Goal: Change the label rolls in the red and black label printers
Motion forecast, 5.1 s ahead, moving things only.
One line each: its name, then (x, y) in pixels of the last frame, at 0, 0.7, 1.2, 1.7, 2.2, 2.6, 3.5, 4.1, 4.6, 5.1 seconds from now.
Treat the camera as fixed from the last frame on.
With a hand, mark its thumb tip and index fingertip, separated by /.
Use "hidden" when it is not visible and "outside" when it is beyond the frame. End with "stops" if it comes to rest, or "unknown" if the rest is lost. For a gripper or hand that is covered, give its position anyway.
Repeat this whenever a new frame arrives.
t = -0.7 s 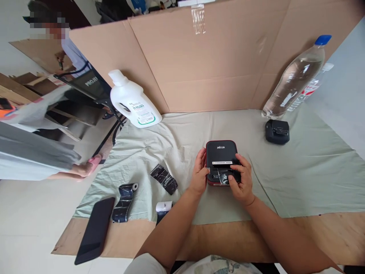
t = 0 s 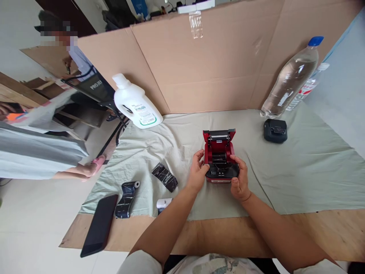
black label roll with white core: (220, 160) (222, 159) (206, 157) (145, 205) stops
black label roll with marbled strip: (165, 177) (165, 177) (165, 177) (165, 177) (180, 171) (221, 166) (221, 162) hidden hidden hidden
left hand: (207, 165)/(205, 151) (219, 160)/(220, 160) (203, 162)/(201, 152) (150, 193)/(150, 184) (175, 167)/(175, 159) (221, 162)/(225, 155) (225, 157)/(225, 155) (209, 163)/(212, 149) (210, 174)/(211, 161) (203, 167)/(202, 156)
right hand: (234, 178)/(235, 157) (235, 175)/(233, 159) (235, 174)/(232, 159) (233, 173)/(231, 159) (232, 173)/(230, 161) (231, 172)/(231, 160) (229, 176)/(226, 168) (219, 178)/(227, 168) (217, 179)/(230, 160) (230, 179)/(235, 159)

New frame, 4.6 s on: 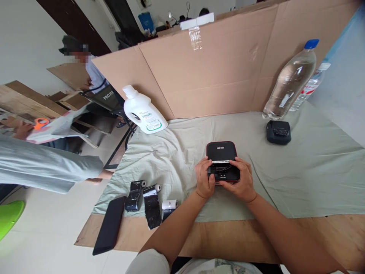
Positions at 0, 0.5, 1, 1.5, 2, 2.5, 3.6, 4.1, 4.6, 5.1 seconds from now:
red label printer with black lid: (222, 161) (222, 162) (215, 162) (165, 134) (162, 133) stops
small black label printer: (278, 132) (278, 132) (278, 132) (278, 132) (278, 132) (278, 132) (219, 169) stops
left hand: (212, 175)/(213, 163) (206, 169)/(204, 159) (199, 162)/(198, 152) (157, 132)/(159, 130) (153, 132)/(148, 128) (225, 175)/(224, 166) (208, 168)/(210, 162) (209, 169)/(212, 161) (212, 167)/(212, 155) (213, 167)/(213, 155)
right hand: (219, 181)/(231, 162) (231, 180)/(236, 161) (232, 171)/(228, 159) (218, 177)/(216, 166) (217, 180)/(214, 170) (240, 164)/(239, 159) (215, 179)/(219, 164) (221, 174)/(223, 169) (221, 170)/(228, 156) (221, 170)/(229, 156)

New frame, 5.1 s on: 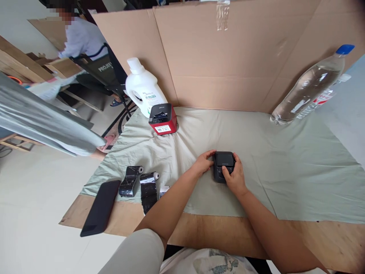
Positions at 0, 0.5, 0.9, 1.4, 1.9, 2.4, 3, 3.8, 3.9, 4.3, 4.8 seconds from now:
small white roll with dark strip: (164, 192) (164, 192) (164, 192) (164, 192) (164, 192) (164, 192) (223, 181) (232, 161) stops
small black label roll: hidden hidden (226, 160) (226, 161) (219, 163) (157, 188) (160, 185) stops
left hand: (216, 163)/(217, 150) (220, 161)/(217, 151) (221, 154)/(222, 155) (227, 163)/(223, 159) (217, 160)/(215, 153) (163, 183)/(169, 175) (219, 175)/(224, 171) (228, 160)/(228, 158) (228, 160)/(228, 158) (229, 160)/(227, 161) (222, 152)/(224, 144)
right hand: (224, 166)/(234, 153) (233, 162)/(234, 158) (235, 162)/(233, 159) (235, 162)/(233, 159) (236, 162)/(233, 160) (234, 162)/(233, 159) (227, 164)/(232, 159) (227, 166)/(233, 157) (226, 166)/(233, 157) (230, 169)/(231, 161) (232, 167)/(231, 169)

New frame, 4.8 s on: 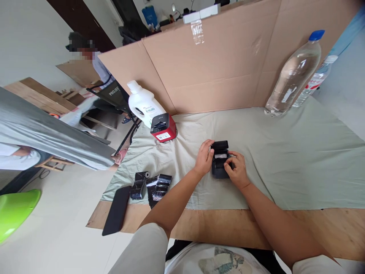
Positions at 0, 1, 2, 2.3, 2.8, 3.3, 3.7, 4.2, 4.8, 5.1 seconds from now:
red label printer with black lid: (163, 128) (163, 128) (163, 128) (163, 128) (171, 128) (195, 140) (222, 152) stops
small black label printer: (220, 161) (219, 162) (286, 126) (283, 126) stops
left hand: (213, 149)/(216, 142) (210, 165)/(211, 157) (221, 186)/(221, 176) (160, 135)/(159, 133) (160, 130)/(163, 128) unknown
right hand: (227, 162)/(226, 164) (219, 165)/(223, 154) (251, 124)/(258, 115) (198, 131)/(199, 121) (177, 140)/(178, 125) (229, 173)/(236, 155) (229, 162)/(233, 145) (227, 161)/(229, 149) (228, 164)/(235, 147) (235, 164)/(232, 149)

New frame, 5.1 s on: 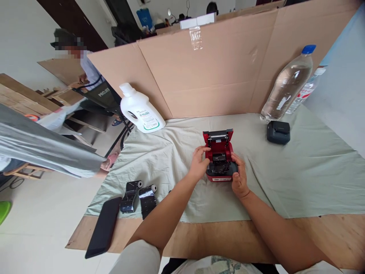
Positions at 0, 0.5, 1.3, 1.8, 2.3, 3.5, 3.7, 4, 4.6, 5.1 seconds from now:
black label roll with white core: (148, 200) (148, 200) (148, 200) (141, 208) (169, 224) (223, 162) (221, 161) hidden hidden hidden
black label roll with marbled strip: (219, 161) (220, 161) (156, 180) (158, 189) stops
left hand: (208, 161)/(212, 149) (221, 160)/(222, 159) (158, 176)/(163, 169) (142, 190)/(149, 185) (162, 223)/(176, 212) (222, 150)/(223, 150) (211, 144)/(210, 131) (210, 163)/(210, 147) (214, 174)/(211, 160) (198, 159)/(198, 154)
right hand: (236, 173)/(232, 157) (235, 171)/(232, 158) (234, 171)/(231, 158) (233, 171)/(231, 158) (232, 170)/(230, 158) (224, 177)/(225, 172) (222, 177)/(225, 174) (223, 177)/(225, 175) (218, 176)/(230, 158) (239, 168)/(238, 155)

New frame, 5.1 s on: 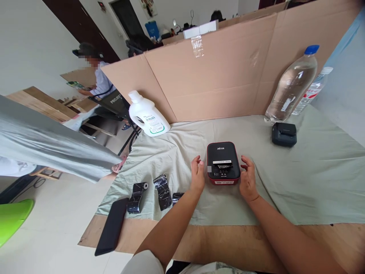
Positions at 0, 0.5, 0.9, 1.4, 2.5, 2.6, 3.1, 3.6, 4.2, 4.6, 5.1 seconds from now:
red label printer with black lid: (222, 163) (209, 164) (166, 134) (162, 137) stops
small black label printer: (284, 134) (284, 134) (284, 134) (284, 134) (264, 139) (251, 151) (226, 182) (229, 181) (230, 186) stops
left hand: (201, 162)/(201, 156) (195, 163)/(196, 155) (156, 133)/(161, 133) (152, 134)/(149, 132) unknown
right hand: (242, 172)/(240, 158) (226, 178)/(223, 164) (218, 183)/(214, 174) (217, 185)/(213, 177) (258, 146)/(269, 134) (246, 158)/(254, 144) (225, 185)/(230, 175) (234, 182)/(236, 166) (237, 188)/(237, 170) (236, 188)/(238, 169) (236, 186)/(240, 168)

